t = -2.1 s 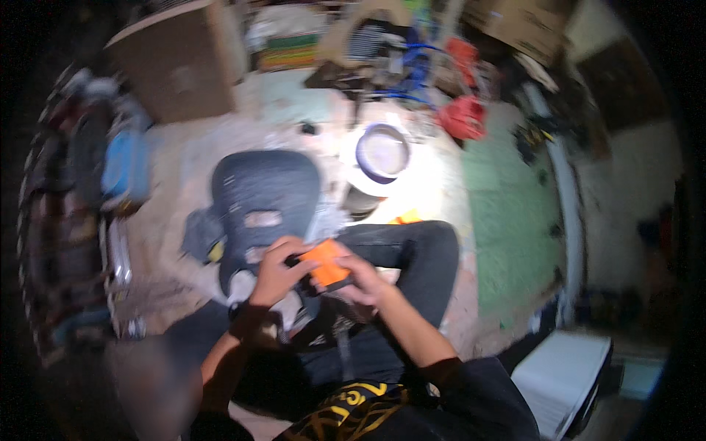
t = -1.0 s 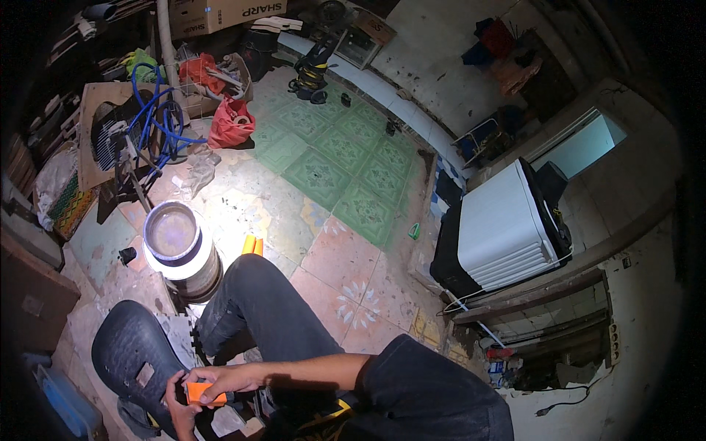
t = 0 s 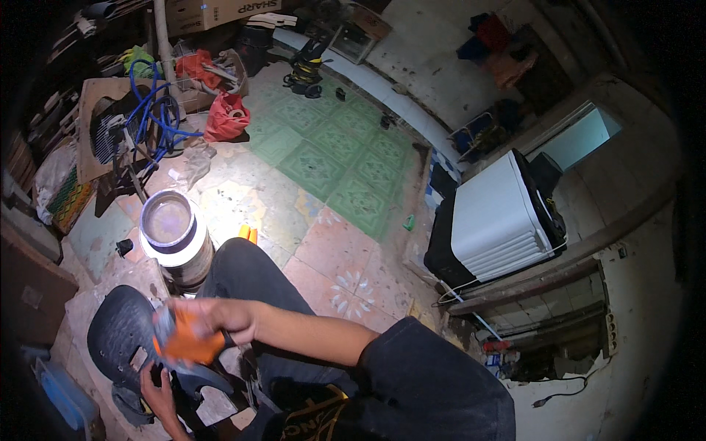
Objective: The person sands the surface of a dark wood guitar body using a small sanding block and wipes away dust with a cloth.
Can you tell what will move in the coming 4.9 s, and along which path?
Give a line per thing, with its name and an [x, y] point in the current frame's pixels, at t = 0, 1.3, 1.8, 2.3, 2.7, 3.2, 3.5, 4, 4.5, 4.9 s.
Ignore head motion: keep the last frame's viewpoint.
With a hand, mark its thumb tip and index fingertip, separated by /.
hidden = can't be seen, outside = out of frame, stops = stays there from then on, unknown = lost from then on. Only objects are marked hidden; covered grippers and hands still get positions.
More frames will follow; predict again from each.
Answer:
orange sanding block with sandpaper: [188, 338] [180, 222] [168, 293] [179, 341] [170, 336] [187, 350] [191, 354] [193, 354] [172, 338] [187, 351]
left hand: [161, 371]/[151, 362] [130, 356]/[112, 362] [126, 350]/[109, 355] [127, 345]/[109, 353] stops
right hand: [204, 336]/[162, 329] [184, 229]/[176, 217] [173, 296]/[163, 282] [184, 347]/[176, 346] [180, 343]/[171, 340] [195, 349]/[178, 350] [200, 352]/[182, 353] [199, 355]/[182, 353] [190, 346]/[170, 343] [192, 349]/[173, 349]

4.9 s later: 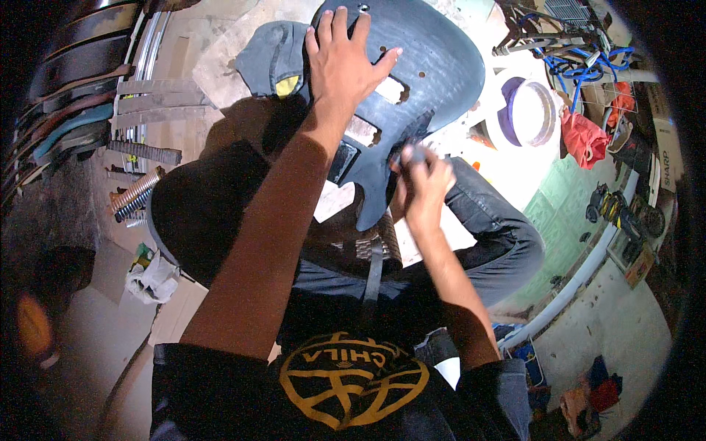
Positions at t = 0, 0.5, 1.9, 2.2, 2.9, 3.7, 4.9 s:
orange sanding block with sandpaper: [408, 160] [419, 137] [392, 185] [394, 182] [400, 164] [421, 149] [429, 131]
right hand: [409, 164]/[411, 142] [408, 160]/[412, 137] [378, 192]/[388, 172] [382, 190]/[391, 172] [389, 174]/[402, 154] [409, 157]/[421, 138] [415, 150]/[428, 126]

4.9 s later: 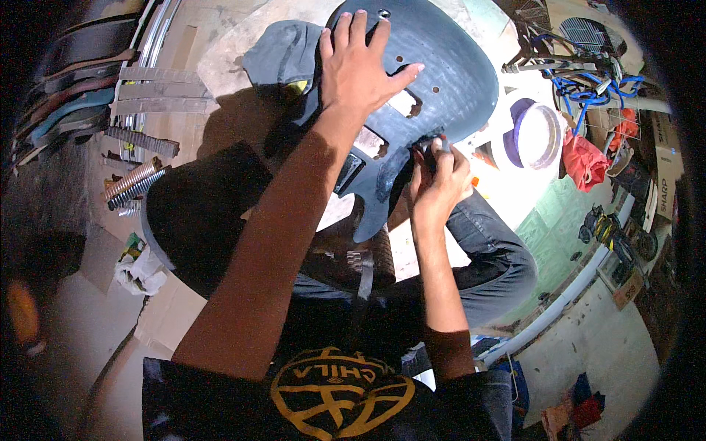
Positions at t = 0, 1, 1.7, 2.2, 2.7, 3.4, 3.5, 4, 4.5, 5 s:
orange sanding block with sandpaper: [431, 149] [488, 115] [494, 100] [491, 102] [488, 99] [484, 121] [488, 97] [408, 220] [554, 224] [548, 220]
gray cloth with yellow patch: [281, 58] [281, 58] [281, 58] [281, 58] [281, 58] [281, 58] [281, 58] [281, 58] [372, 29] [466, 87]
right hand: [415, 167]/[431, 144] [477, 117]/[493, 111] [485, 106]/[501, 94] [481, 103]/[495, 94] [481, 98]/[493, 88] [476, 116]/[490, 101] [481, 109]/[493, 93] [403, 224]/[421, 204] [556, 224]/[563, 217] [555, 216]/[561, 207]

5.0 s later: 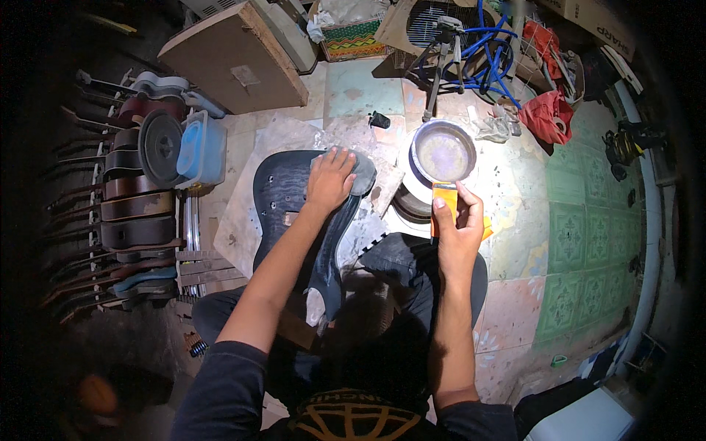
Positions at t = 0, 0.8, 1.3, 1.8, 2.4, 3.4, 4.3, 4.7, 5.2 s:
orange sanding block with sandpaper: [445, 207] [455, 204] [454, 202] [460, 208] [452, 211] [451, 202] [444, 205] [440, 207] [441, 213]
gray cloth with yellow patch: [355, 173] [337, 260] [341, 285] [306, 269] [342, 139] [357, 292] [234, 216] stops
left hand: [351, 175]/[348, 154] [329, 264]/[338, 246] [338, 290]/[340, 277] [297, 249]/[307, 232] [334, 140]/[325, 128] [351, 303]/[352, 291] [332, 142]/[303, 121] [378, 231]/[356, 191] [377, 279]/[363, 236]

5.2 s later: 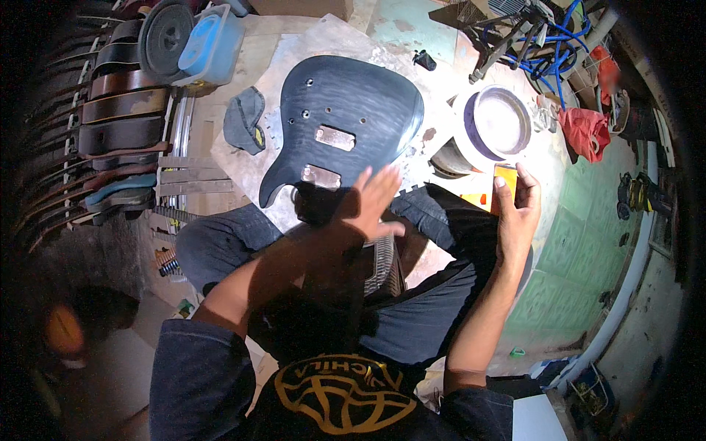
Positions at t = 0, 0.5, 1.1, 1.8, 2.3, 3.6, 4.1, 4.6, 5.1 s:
orange sanding block with sandpaper: [504, 187] [502, 185] [497, 184] [496, 186] [495, 180] [491, 172] stops
left hand: [406, 231]/[403, 179] [456, 109]/[438, 66] [385, 257]/[386, 207] [387, 51]/[353, 33] [405, 144]/[413, 115] [382, 248]/[388, 206] [378, 247]/[380, 210] [373, 212]/[347, 165] [278, 176]/[253, 168]
right hand: [500, 180]/[514, 168] [494, 178]/[507, 164] [492, 175]/[507, 162] [489, 181]/[504, 168] [491, 170]/[505, 157] [483, 164]/[498, 150] stops

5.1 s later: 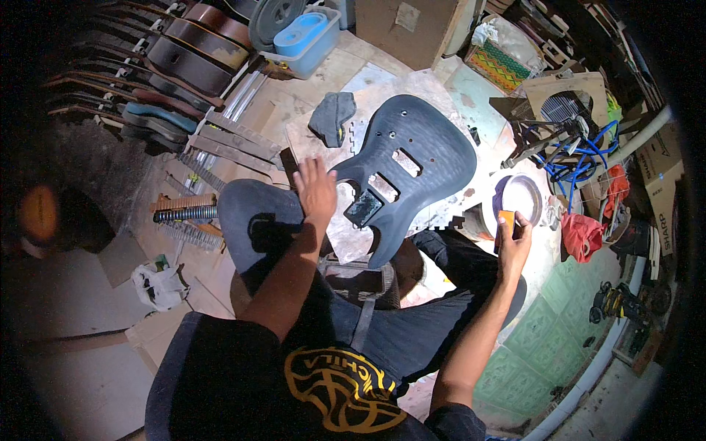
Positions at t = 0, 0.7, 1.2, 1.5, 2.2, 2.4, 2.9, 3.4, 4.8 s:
left hand: [336, 174]/[316, 157] [384, 218]/[386, 189] [393, 207]/[370, 167] [384, 221]/[372, 174] [395, 249]/[385, 196] [408, 257]/[407, 210] [330, 172]/[311, 156] [398, 157]/[388, 128] [466, 190]/[466, 156]
right hand: [504, 218]/[515, 213] [498, 211]/[511, 205] [495, 208]/[508, 202] [495, 209]/[508, 203] [494, 208]/[507, 200] [495, 209]/[507, 201] [494, 211]/[505, 204] [502, 216]/[507, 206] [496, 217]/[503, 210]

